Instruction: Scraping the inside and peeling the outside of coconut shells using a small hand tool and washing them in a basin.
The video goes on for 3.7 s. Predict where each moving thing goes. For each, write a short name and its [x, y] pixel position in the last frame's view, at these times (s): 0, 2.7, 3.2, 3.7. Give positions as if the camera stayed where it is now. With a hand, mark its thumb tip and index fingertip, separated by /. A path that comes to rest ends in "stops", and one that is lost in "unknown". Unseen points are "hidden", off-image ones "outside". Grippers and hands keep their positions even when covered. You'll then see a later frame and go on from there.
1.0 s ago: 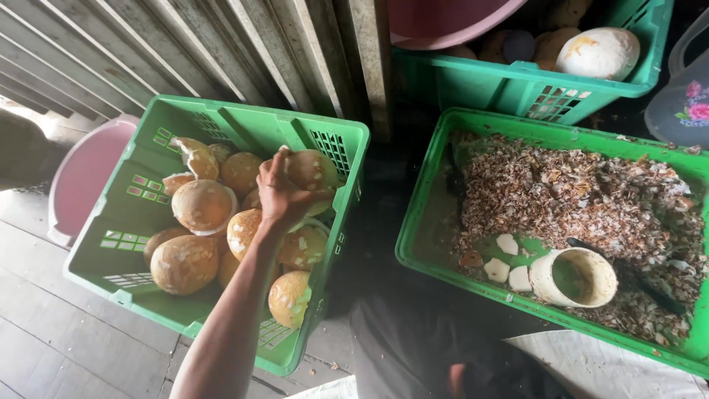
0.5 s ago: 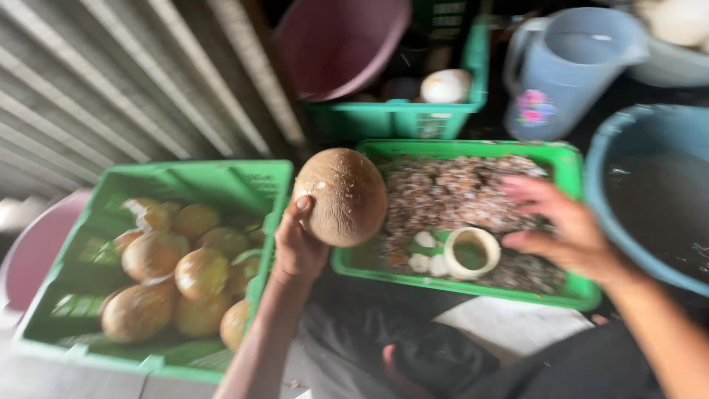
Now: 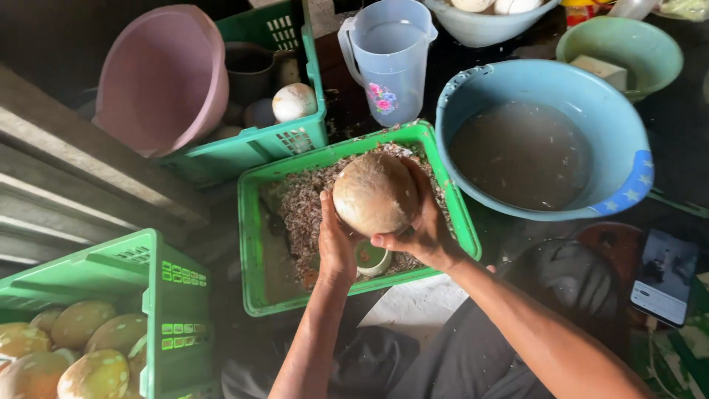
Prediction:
whole brown coconut: [376, 195] hidden [555, 190] [555, 190]
cracked coconut with white patches: [93, 377] [69, 339] [333, 202] [475, 128]
left hand: [323, 193]/[349, 187] [90, 319]/[33, 340] [336, 199]/[299, 185] [437, 191]/[396, 163]

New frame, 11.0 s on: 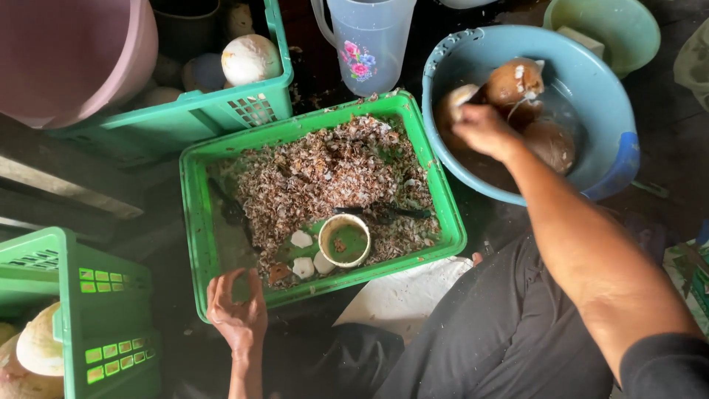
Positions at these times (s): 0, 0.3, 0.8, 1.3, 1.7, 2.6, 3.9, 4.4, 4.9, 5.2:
whole brown coconut: [547, 145] [547, 145] [547, 145] [547, 145] [524, 157] [525, 148] [538, 122] [573, 67] [527, 95] [507, 117]
broken coconut half: [459, 109] [469, 112] [471, 122] stops
right hand: [466, 130]/[460, 125] [484, 105]/[487, 119] [537, 127]/[550, 117] [539, 101]/[545, 115] [507, 149]/[519, 125] [513, 149]/[535, 116] [541, 101]/[564, 89] [652, 62]/[567, 38] [530, 95]/[564, 45] [499, 129]/[529, 68]

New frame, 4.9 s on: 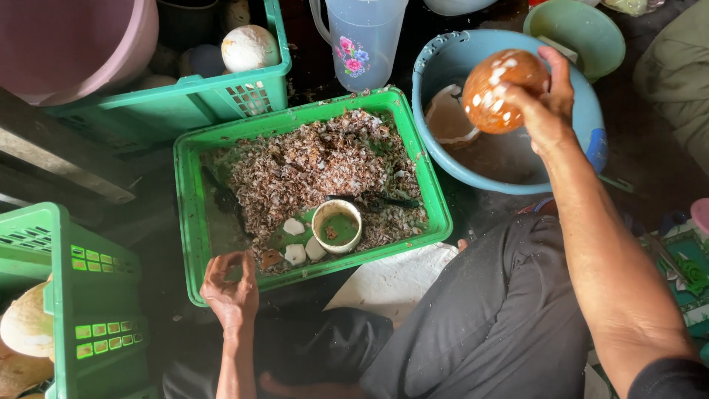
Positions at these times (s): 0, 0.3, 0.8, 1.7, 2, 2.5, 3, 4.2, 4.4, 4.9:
whole brown coconut: [504, 91] [487, 112] [410, 150] [335, 220] [331, 223] [327, 222] [321, 216] [338, 219] stops
black hand peeler: [373, 202] [373, 202] [373, 202] [373, 202] [373, 202] [373, 202] [368, 200] [343, 160] [344, 166] [335, 166]
left hand: [249, 254]/[245, 260] [249, 255]/[245, 260] [349, 233]/[333, 200] [359, 254]/[306, 192] [352, 258]/[305, 193] [348, 260]/[299, 194] [349, 247]/[292, 186] [296, 140]/[312, 157] [311, 142]/[320, 161] [313, 148]/[319, 174]
right hand: [507, 93]/[537, 48] [479, 125]/[506, 69] [432, 179]/[441, 97] [362, 245]/[334, 176] [395, 186]/[396, 174] [406, 204]/[406, 206] [393, 196]/[385, 183] [368, 181]/[374, 146] [356, 191]/[364, 148] [341, 187]/[350, 167]

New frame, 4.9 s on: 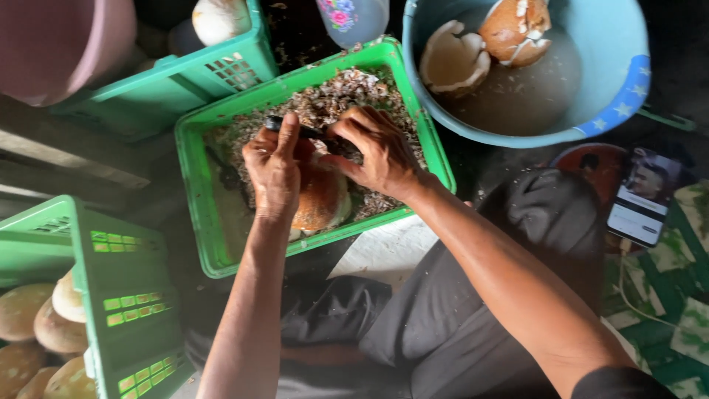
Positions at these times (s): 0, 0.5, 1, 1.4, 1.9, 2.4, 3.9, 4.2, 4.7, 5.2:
whole brown coconut: [317, 196] [317, 196] [312, 189] [305, 195] [316, 180] [316, 184] [320, 181] [325, 190] [319, 187] [313, 186]
black hand peeler: [316, 134] [310, 134] [328, 125] [281, 180] [296, 151] [301, 155] [300, 151] [311, 157] [299, 161] [299, 163]
left hand: [288, 118]/[301, 145] [279, 121]/[292, 142] [338, 216]/[294, 142] [348, 191]/[289, 153] [353, 196]/[290, 155] [351, 196]/[290, 159] [356, 209]/[298, 168] [357, 209]/[295, 164] [352, 202]/[290, 162] [352, 200]/[288, 164]
right hand: [318, 159]/[328, 135] [325, 154]/[317, 132] [346, 131]/[339, 126] [303, 177]/[298, 170] [311, 160]/[310, 157] [310, 166]/[307, 163] [307, 168]/[309, 167] [314, 161]/[314, 159] [304, 167]/[302, 163] [308, 172]/[307, 168]

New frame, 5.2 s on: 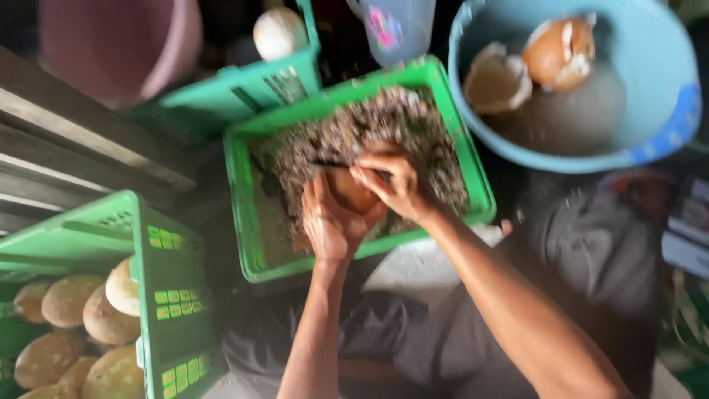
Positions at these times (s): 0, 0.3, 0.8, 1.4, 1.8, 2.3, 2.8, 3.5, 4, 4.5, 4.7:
black hand peeler: [349, 166] [350, 168] [352, 159] [352, 173] [370, 159] [346, 168] [349, 173] [372, 160] [352, 156] [352, 158] [344, 171]
left hand: [387, 207]/[330, 170] [383, 204]/[327, 167] [389, 208]/[330, 171] [388, 208]/[328, 171] [376, 223]/[323, 171] [387, 217]/[335, 168] [384, 215]/[333, 169] [384, 223]/[326, 168] [389, 216]/[333, 167] stops
right hand: [351, 177]/[350, 173] [350, 178]/[348, 175] [352, 167]/[353, 163] [352, 181]/[351, 177] [372, 164]/[371, 167] [349, 178]/[347, 177] [350, 177]/[352, 175] [384, 164]/[376, 169] [356, 170]/[353, 169] stops

